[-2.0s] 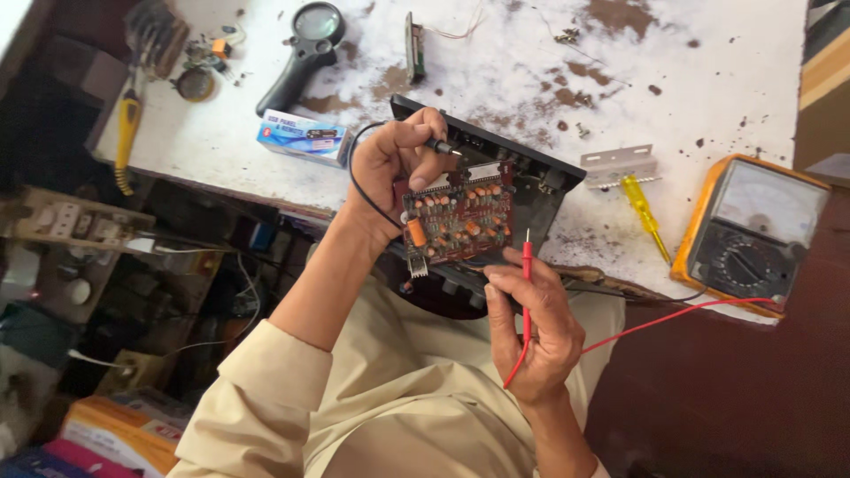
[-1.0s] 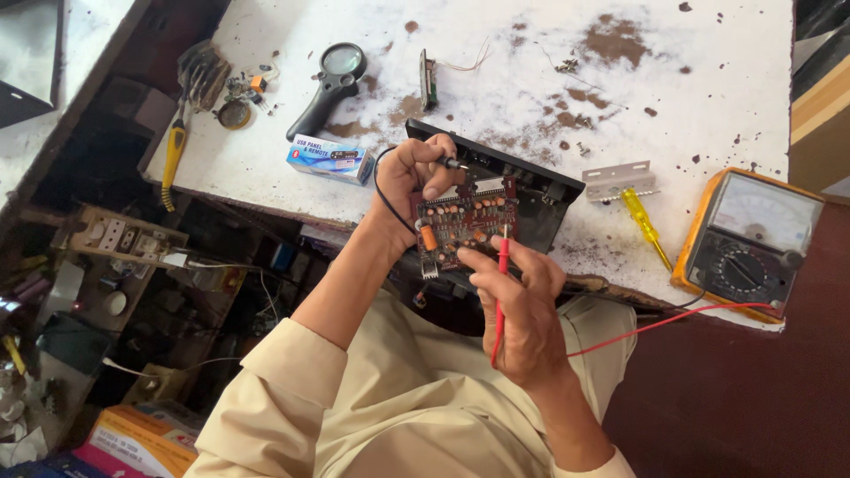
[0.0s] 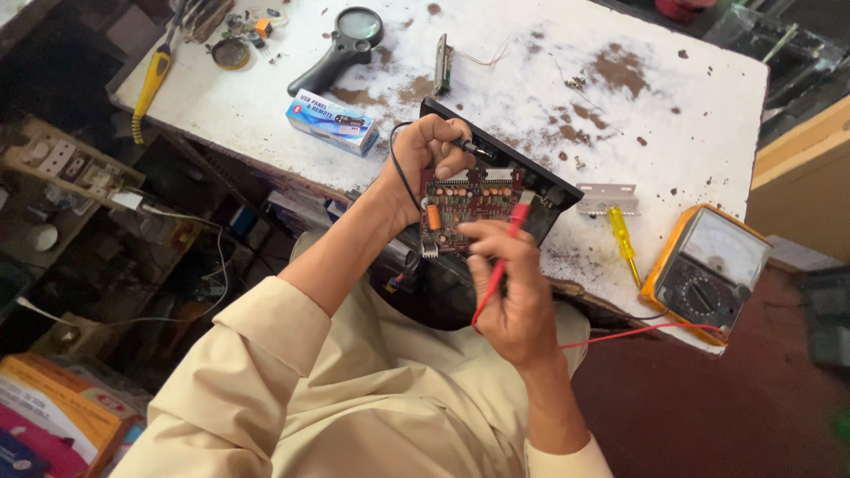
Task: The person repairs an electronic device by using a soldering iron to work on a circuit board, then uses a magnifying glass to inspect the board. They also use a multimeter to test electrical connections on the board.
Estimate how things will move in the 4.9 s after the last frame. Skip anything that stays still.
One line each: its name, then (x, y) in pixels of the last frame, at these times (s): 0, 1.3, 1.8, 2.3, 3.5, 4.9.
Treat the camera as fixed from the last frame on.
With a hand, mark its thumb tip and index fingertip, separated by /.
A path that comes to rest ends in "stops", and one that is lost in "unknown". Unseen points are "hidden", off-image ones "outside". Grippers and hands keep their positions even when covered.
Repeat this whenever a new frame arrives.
circuit board with brown and green sides: (470, 212) (480, 206) (482, 209) (490, 211) (500, 221) (497, 222)
red multimeter probe: (509, 242) (544, 234) (555, 222) (562, 226) (579, 248) (579, 245)
black multimeter probe: (464, 145) (346, 302) hidden hidden hidden hidden
black magnifying glass: (345, 48) (345, 48) (345, 48) (345, 48) (456, 297) (468, 303)
left hand: (453, 130)/(462, 136) (361, 286)/(349, 278) (392, 418)/(407, 385) (325, 75)/(306, 61) (456, 353)/(445, 305) (467, 365)/(459, 320)
right hand: (478, 259)/(484, 248) (515, 223)/(527, 208) (514, 222)/(536, 213) (520, 233)/(543, 225) (535, 257)/(562, 251) (528, 269)/(566, 257)

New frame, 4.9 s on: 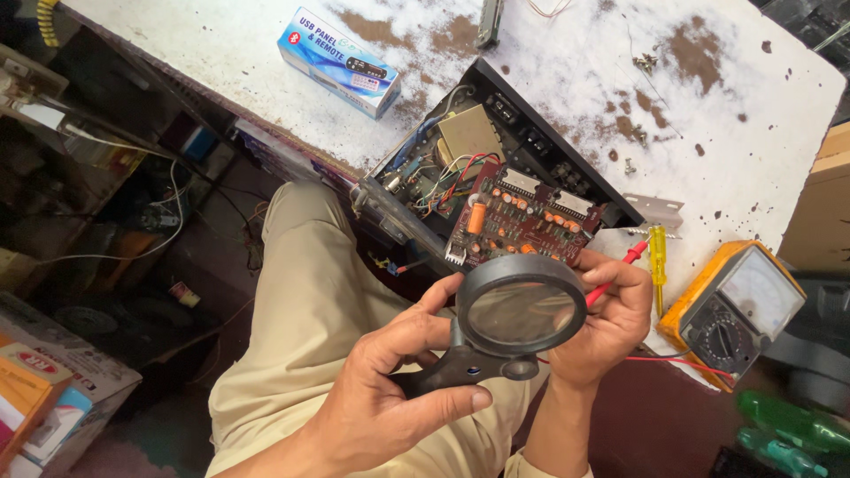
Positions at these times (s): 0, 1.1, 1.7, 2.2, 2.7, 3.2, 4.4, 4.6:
right hand: (554, 288)/(595, 277) (556, 296)/(594, 278) (559, 305)/(595, 276) (558, 310)/(596, 276) (559, 308)/(597, 277) (559, 305)/(596, 278) (555, 295)/(597, 277) (553, 290)/(592, 280)

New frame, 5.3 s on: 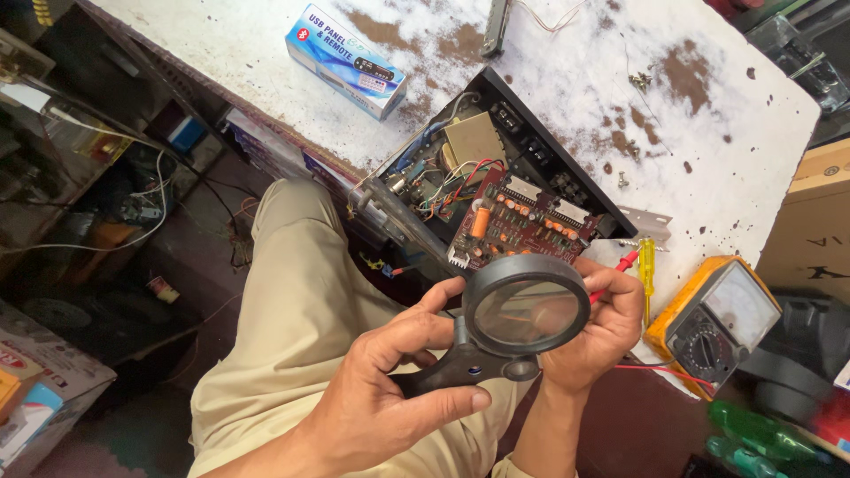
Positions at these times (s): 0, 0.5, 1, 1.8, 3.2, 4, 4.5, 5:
circuit board with brown and green sides: (525, 226) (524, 227) (523, 227) (523, 229) (519, 229) (523, 226) (556, 243) (548, 244)
red multimeter probe: (612, 278) (611, 279) (611, 279) (607, 277) (580, 289) (540, 255) (625, 301) (617, 328)
black magnifying glass: (495, 335) (492, 336) (490, 337) (486, 337) (452, 179) (420, 179) (538, 336) (553, 351)
left hand: (481, 408)/(479, 349) (478, 409)/(478, 350) (478, 410)/(478, 351) (471, 407)/(471, 351) (456, 230)/(461, 207) (428, 246)/(423, 223) (504, 391)/(506, 341) (525, 400)/(526, 361)
right hand: (554, 286)/(586, 285) (557, 287)/(587, 284) (549, 297)/(588, 285) (549, 289)/(585, 281) (538, 271)/(561, 255) (469, 255)/(513, 244) (589, 300)/(599, 284) (573, 321)/(593, 299)

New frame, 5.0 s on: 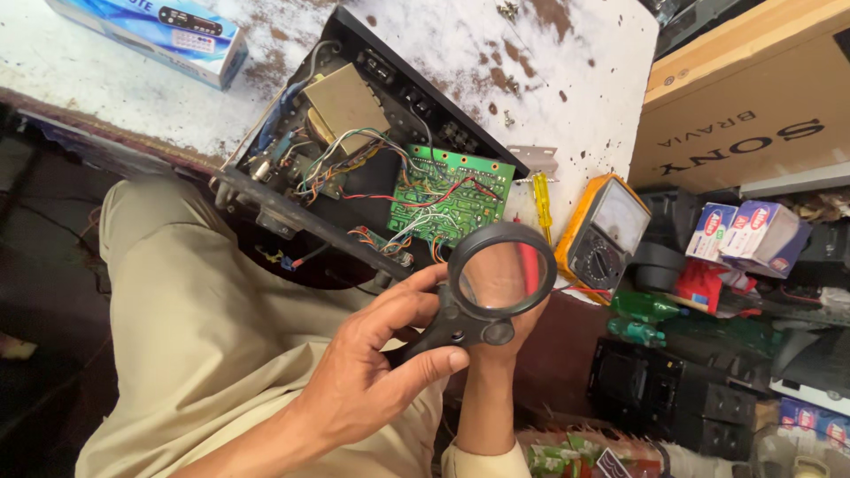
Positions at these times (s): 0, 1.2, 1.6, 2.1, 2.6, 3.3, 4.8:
right hand: (488, 267)/(502, 241) (474, 274)/(495, 249) (470, 273)/(493, 251) (459, 260)/(490, 239) (455, 260)/(488, 239) (471, 268)/(492, 239) (457, 258)/(486, 238)

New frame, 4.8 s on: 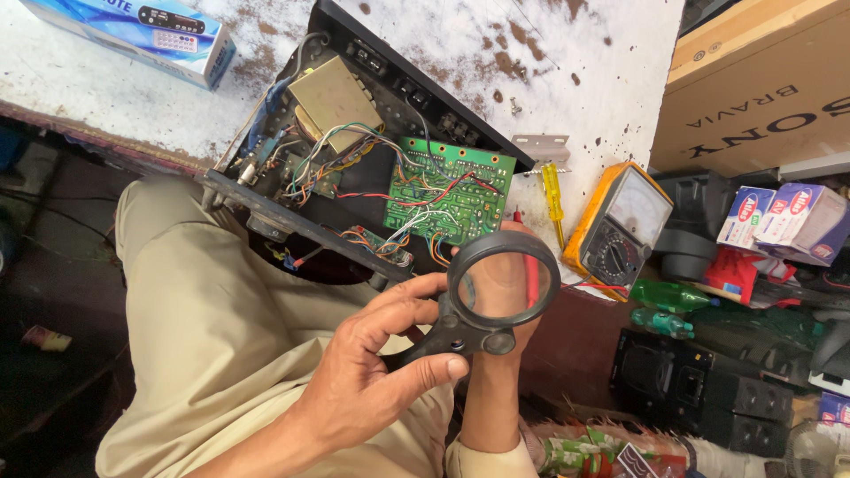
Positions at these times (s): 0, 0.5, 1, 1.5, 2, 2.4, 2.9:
right hand: (463, 253)/(493, 232) (471, 259)/(501, 231) (479, 260)/(502, 232) (480, 264)/(503, 240) (468, 253)/(494, 234) (467, 254)/(497, 232) (473, 250)/(497, 230)

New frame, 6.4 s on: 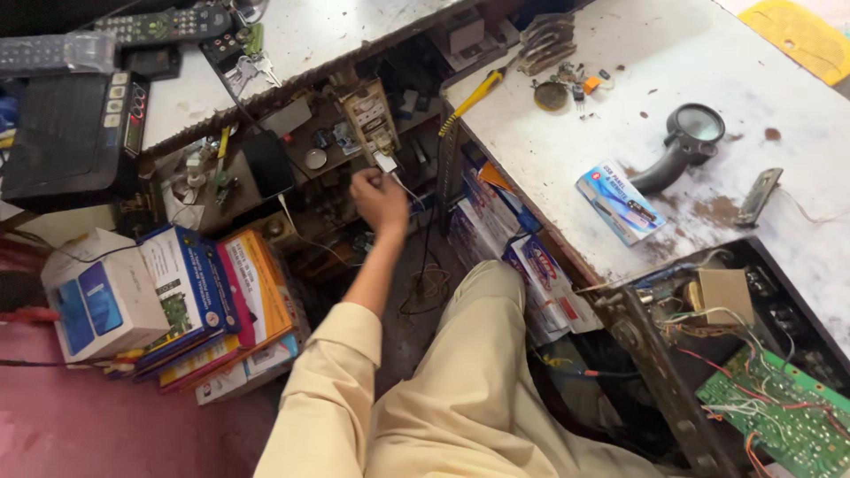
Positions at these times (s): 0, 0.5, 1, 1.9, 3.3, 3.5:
yellow soldering iron: (489, 82) (489, 82) (489, 82) (489, 82) (517, 258) (560, 246)
left hand: (383, 148)/(368, 148) (383, 118)/(384, 128) (365, 228)/(369, 232) (532, 181)/(513, 199) (471, 283)/(474, 262) (476, 303)/(478, 266)

